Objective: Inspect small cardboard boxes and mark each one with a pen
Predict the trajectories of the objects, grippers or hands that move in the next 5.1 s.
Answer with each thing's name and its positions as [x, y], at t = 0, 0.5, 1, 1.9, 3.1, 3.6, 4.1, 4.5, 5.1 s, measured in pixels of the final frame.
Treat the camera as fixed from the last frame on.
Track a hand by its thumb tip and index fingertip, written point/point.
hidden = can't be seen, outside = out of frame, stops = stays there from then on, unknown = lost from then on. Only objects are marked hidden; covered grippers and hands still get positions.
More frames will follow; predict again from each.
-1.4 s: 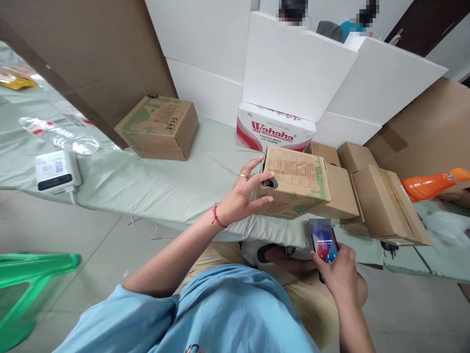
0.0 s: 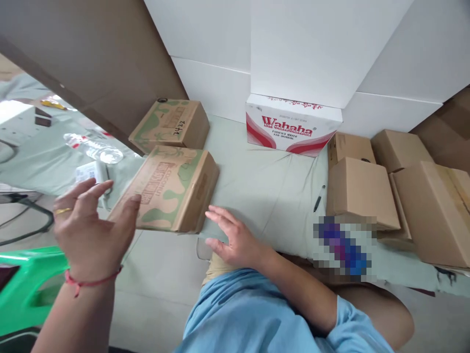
large green-patterned cardboard box: [169, 188] [143, 177] [142, 173] stops
narrow taped cardboard box: [435, 213] [435, 213] [435, 213] [319, 211] [270, 202] [274, 199] [270, 212] [284, 221] [280, 234]
left hand: [155, 198]/[133, 179] [189, 199]/[195, 189] [232, 213]/[233, 207] [258, 213]/[265, 208] [243, 207]/[251, 204] [258, 225]/[246, 197] [231, 229]/[232, 200] [246, 242]/[248, 219] [243, 212]/[244, 201]
right hand: [207, 240]/[203, 217] [318, 256]/[308, 253] outside [353, 266]/[351, 241] [296, 233]/[291, 233] [295, 234]/[292, 233] unknown

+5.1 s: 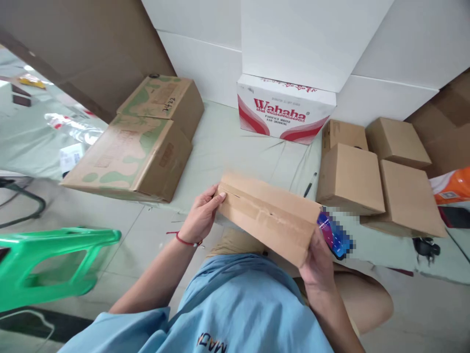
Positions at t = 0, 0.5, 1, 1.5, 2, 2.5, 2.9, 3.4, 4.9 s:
black smartphone: [333, 234] [333, 234] [333, 234] [333, 234] [333, 234] [333, 234] [333, 234] [333, 234] [317, 230]
narrow taped cardboard box: [267, 217] [243, 204] [250, 191] [250, 192] [256, 188] [256, 187] [256, 186] [257, 186] [276, 168]
black and clear pen: [309, 186] [309, 186] [311, 181] [290, 178] [299, 231] [292, 223] [292, 230] [282, 229] [292, 208]
left hand: [229, 194]/[232, 185] [212, 177]/[225, 176] [249, 186]/[244, 170] [247, 186]/[245, 171] [251, 185]/[248, 170] [252, 184]/[249, 169] [252, 185]/[248, 169] [252, 185]/[248, 169] [269, 207]/[283, 194]
right hand: [310, 233]/[301, 214] [276, 246]/[268, 231] [306, 192]/[309, 194] [297, 190]/[298, 189] [278, 221]/[282, 219] [272, 217]/[273, 220] [269, 221]/[270, 222] [261, 220]/[262, 222] [311, 245]/[332, 231]

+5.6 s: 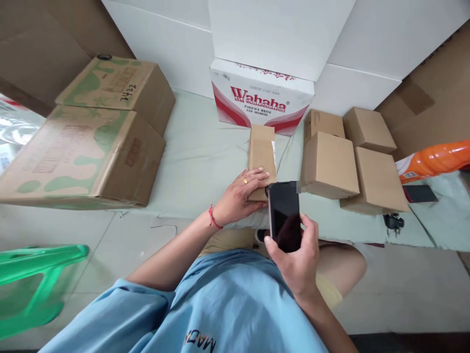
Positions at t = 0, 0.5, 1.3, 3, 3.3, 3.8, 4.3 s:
black smartphone: [284, 216] [284, 218] [291, 210] [309, 214] [311, 211] [318, 204] [320, 203]
narrow taped cardboard box: [262, 160] [262, 158] [258, 161] [180, 124] stops
left hand: [265, 202]/[271, 186] [263, 201]/[270, 184] [257, 200]/[263, 185] [164, 132]/[152, 134] [209, 183]/[203, 174] [217, 191]/[215, 188] [217, 192]/[217, 189]
right hand: [269, 234]/[297, 215] [260, 227]/[297, 207] [271, 216]/[306, 199] [300, 223]/[320, 214] [298, 221]/[318, 213] [300, 225]/[312, 209] [349, 200]/[337, 205]

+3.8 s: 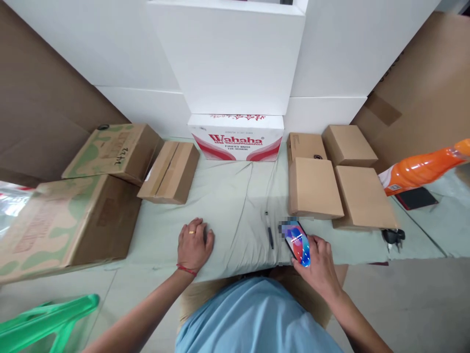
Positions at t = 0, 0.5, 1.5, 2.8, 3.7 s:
small plain cardboard box: [315, 187] [315, 187] [316, 188] [241, 205] [261, 249]
left hand: [209, 230]/[208, 227] [209, 231]/[210, 227] [207, 233]/[209, 231] [216, 229]/[222, 213] [224, 245]/[222, 227]
right hand: [295, 252]/[304, 234] [335, 225]/[329, 227] [324, 210]/[326, 215] [256, 224]/[253, 222] [272, 232]/[272, 222]

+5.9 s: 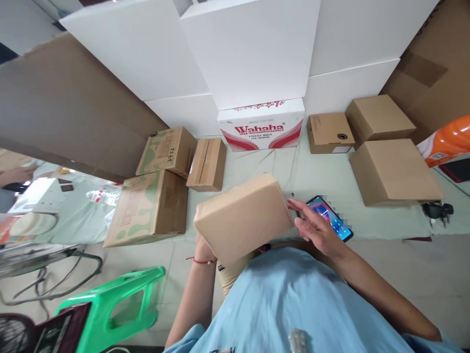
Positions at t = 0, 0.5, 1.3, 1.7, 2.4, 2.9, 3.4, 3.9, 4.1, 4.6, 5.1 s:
black smartphone: [330, 218] [330, 218] [330, 218] [321, 213] [339, 190] stops
small plain cardboard box: [244, 218] [248, 211] [258, 211] [267, 200] [268, 191] [269, 186] stops
black and clear pen: hidden hidden hidden [298, 209] [298, 209] [334, 195] [314, 155] [305, 145] [303, 145] [302, 146] [299, 143]
left hand: [213, 216]/[219, 210] [206, 216]/[211, 211] [225, 211]/[225, 207] [246, 199]/[241, 193] [248, 194]/[248, 182] [265, 188]/[266, 189] [270, 193]/[284, 184] [273, 194]/[285, 184] [273, 193]/[284, 183] [273, 192]/[284, 183] [275, 195]/[289, 182]
right hand: [293, 221]/[284, 204] [278, 216]/[273, 199] [290, 208]/[284, 204] [318, 219]/[326, 201] [302, 203]/[308, 202] [321, 193]/[326, 197] [288, 158]/[291, 163] [282, 152]/[284, 158] [281, 152]/[284, 158] [280, 158]/[285, 165] [283, 158]/[288, 165]

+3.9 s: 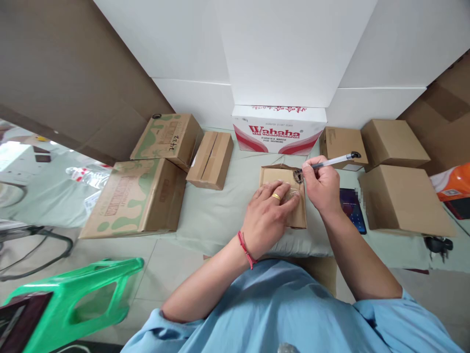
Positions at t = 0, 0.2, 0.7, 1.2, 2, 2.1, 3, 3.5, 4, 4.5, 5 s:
black smartphone: [352, 210] [352, 210] [352, 210] [352, 210] [352, 210] [352, 210] [352, 210] [351, 208] [337, 210] [306, 210] [316, 213]
black and clear pen: [330, 162] [328, 160] [327, 162] [325, 158] [317, 149] [321, 147] [321, 219] stops
right hand: [304, 164]/[304, 170] [302, 163]/[303, 170] [301, 170]/[304, 178] [304, 171]/[308, 178] [302, 162]/[304, 168] [302, 161]/[305, 167] [325, 216]/[331, 225] [339, 214]/[360, 215] [329, 217]/[344, 212] [290, 219]/[322, 195] [295, 220]/[328, 195]

